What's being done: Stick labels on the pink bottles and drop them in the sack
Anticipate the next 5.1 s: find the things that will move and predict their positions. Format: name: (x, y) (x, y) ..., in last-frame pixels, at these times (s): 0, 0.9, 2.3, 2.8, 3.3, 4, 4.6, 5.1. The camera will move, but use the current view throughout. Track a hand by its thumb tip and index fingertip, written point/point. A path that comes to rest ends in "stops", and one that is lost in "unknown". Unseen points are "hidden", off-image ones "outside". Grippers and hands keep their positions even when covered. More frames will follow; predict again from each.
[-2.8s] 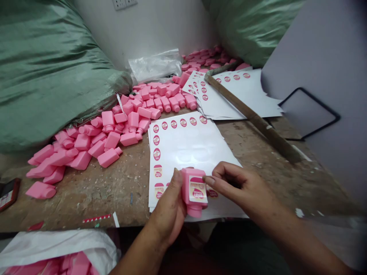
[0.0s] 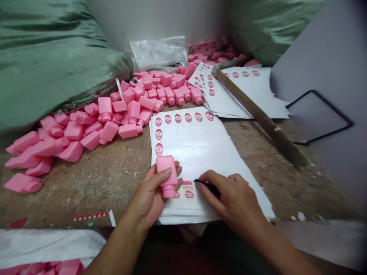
pink plastic bottle: (166, 175) (190, 194) (130, 245) hidden hidden hidden hidden hidden
pink plastic bottle: (23, 183) (23, 183) (23, 183) (28, 187) (41, 176) (166, 163) stops
small black blade tool: (209, 186) (238, 188) hidden hidden (200, 192) (201, 185) stops
pink and cream sticker label: (188, 190) (200, 196) (132, 245) hidden hidden hidden hidden hidden
left hand: (171, 169)/(168, 160) (176, 167)/(188, 168) outside/(142, 212) (38, 184)/(35, 177) (58, 183)/(36, 179) (170, 158)/(168, 152) (171, 160)/(170, 154) (169, 159)/(169, 155)
right hand: (202, 181)/(201, 185) (208, 182)/(220, 194) unknown

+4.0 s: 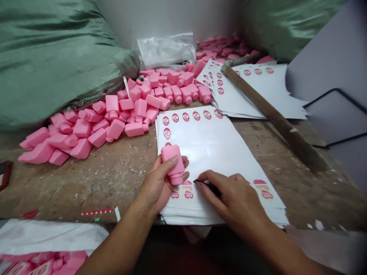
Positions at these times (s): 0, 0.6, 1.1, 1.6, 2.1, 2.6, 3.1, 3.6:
pink plastic bottle: (173, 163) (174, 165) (173, 164) (173, 164) (172, 164) (172, 163) (202, 193) (204, 198)
small black blade tool: (209, 186) (207, 184) (206, 185) (208, 187) (207, 186) (233, 181) (251, 188) (248, 190)
pink and cream sticker label: (188, 190) (188, 190) (188, 190) (188, 190) (188, 190) (197, 187) (211, 195) (211, 195)
left hand: (177, 157)/(174, 151) (179, 159)/(177, 153) (176, 158)/(175, 154) (177, 157)/(176, 152) (173, 156)/(175, 153) (176, 158)/(175, 153) (188, 162)/(212, 169) (225, 200)/(214, 177)
right hand: (202, 181)/(199, 184) (198, 182)/(198, 185) (198, 181)/(198, 185) (200, 181)/(199, 185) (199, 181)/(199, 185) (204, 175)/(219, 187) (219, 180)/(229, 193) (218, 181)/(227, 192)

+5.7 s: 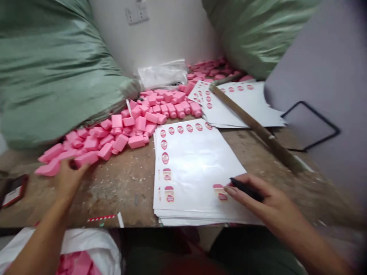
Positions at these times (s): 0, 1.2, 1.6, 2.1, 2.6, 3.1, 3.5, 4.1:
pink plastic bottle: (86, 160) (225, 216) (228, 220) (227, 219) (202, 171) (196, 171) (210, 189) (214, 193)
small black blade tool: (247, 189) (242, 194) (242, 194) (244, 192) (236, 192) (269, 190) (259, 192) (253, 189)
pink and cream sticker label: (220, 192) (220, 192) (220, 192) (220, 192) (224, 190) (240, 186) (234, 193) (228, 188)
left hand: (92, 160)/(83, 161) (207, 224)/(222, 213) (222, 235)/(224, 206) (219, 235)/(224, 207) (213, 187)/(207, 174) (205, 170)/(199, 168) (196, 167)/(213, 174) (197, 172)/(217, 179)
right hand: (227, 187)/(230, 190) (234, 188)/(230, 191) (233, 188)/(229, 191) (232, 187)/(230, 191) (224, 187)/(233, 194) (239, 181)/(255, 196) (228, 184)/(242, 200) (224, 180)/(239, 196)

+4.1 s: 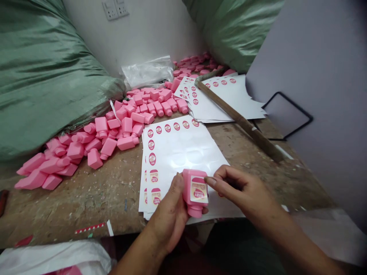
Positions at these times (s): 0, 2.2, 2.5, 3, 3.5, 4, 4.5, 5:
pink plastic bottle: (52, 182) (116, 163) (194, 182) (225, 220) (225, 225) (224, 221) (192, 167) (186, 166)
small black blade tool: (232, 183) (235, 179) (243, 186) (234, 190) (231, 188) (230, 189) (228, 188) (226, 188)
pink and cream sticker label: hidden (225, 186) (225, 186) (225, 186) (225, 186) (225, 186) (213, 187) (213, 187)
left hand: (179, 171)/(200, 176) (122, 159)/(130, 153) (209, 192)/(197, 179) (206, 229)/(218, 204) (205, 231)/(217, 201) (210, 228)/(222, 202) (196, 173)/(188, 165) (192, 167)/(189, 159)
right hand: (205, 177)/(221, 191) (233, 176)/(228, 182) (230, 181)/(226, 185) (224, 186)/(221, 189) (221, 184)/(220, 189) (220, 184)/(221, 189) (214, 185)/(220, 189) (214, 184)/(226, 193)

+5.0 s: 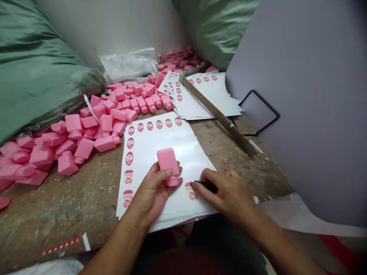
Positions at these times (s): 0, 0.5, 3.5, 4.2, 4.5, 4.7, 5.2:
pink plastic bottle: (168, 166) (182, 179) hidden hidden hidden hidden hidden
pink plastic bottle: (4, 203) (4, 203) (87, 166) (220, 214) (220, 217) stops
small black blade tool: (207, 186) (241, 183) (226, 180) (228, 186) (227, 186) (232, 183) (226, 186)
pink and cream sticker label: (192, 191) (213, 204) hidden hidden hidden hidden hidden
left hand: (174, 168)/(171, 158) (184, 173)/(185, 168) (90, 174)/(109, 160) (217, 236)/(214, 200) (216, 240)/(215, 199) stops
right hand: (196, 183)/(207, 190) (210, 177)/(224, 190) (214, 179)/(213, 180) (219, 183)/(216, 185) (218, 183)/(216, 186) stops

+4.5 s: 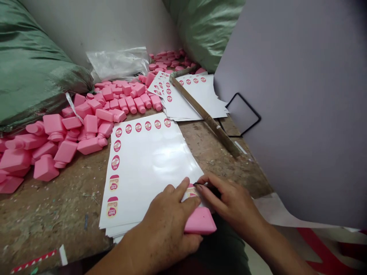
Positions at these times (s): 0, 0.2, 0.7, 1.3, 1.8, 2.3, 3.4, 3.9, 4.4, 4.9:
pink plastic bottle: (200, 222) (199, 222) (199, 223) (199, 221) (198, 223) (194, 220) (169, 200) (168, 199) (163, 197) (156, 244)
small black blade tool: (210, 188) (215, 185) (209, 188) (212, 188) (212, 188) (208, 188) (208, 188) (209, 188) (239, 197) hidden
pink and cream sticker label: (192, 191) (192, 191) (192, 191) (192, 191) (192, 191) (192, 191) (192, 194) (192, 193) (208, 199) (180, 206)
left hand: (197, 243)/(198, 201) (199, 245)/(199, 203) (197, 244)/(198, 201) (200, 244)/(196, 194) (199, 245)/(195, 193) (202, 241)/(198, 204) (187, 192)/(176, 186) (188, 191)/(177, 185) (181, 184)/(173, 179) (156, 178)/(171, 178)
right hand: (201, 185)/(200, 189) (204, 183)/(203, 185) (201, 183)/(202, 187) (203, 184)/(203, 188) (200, 186)/(201, 189) (197, 184)/(204, 188) (196, 185)/(206, 191) (195, 184)/(206, 191) (217, 189)/(229, 202) (185, 194)/(178, 181)

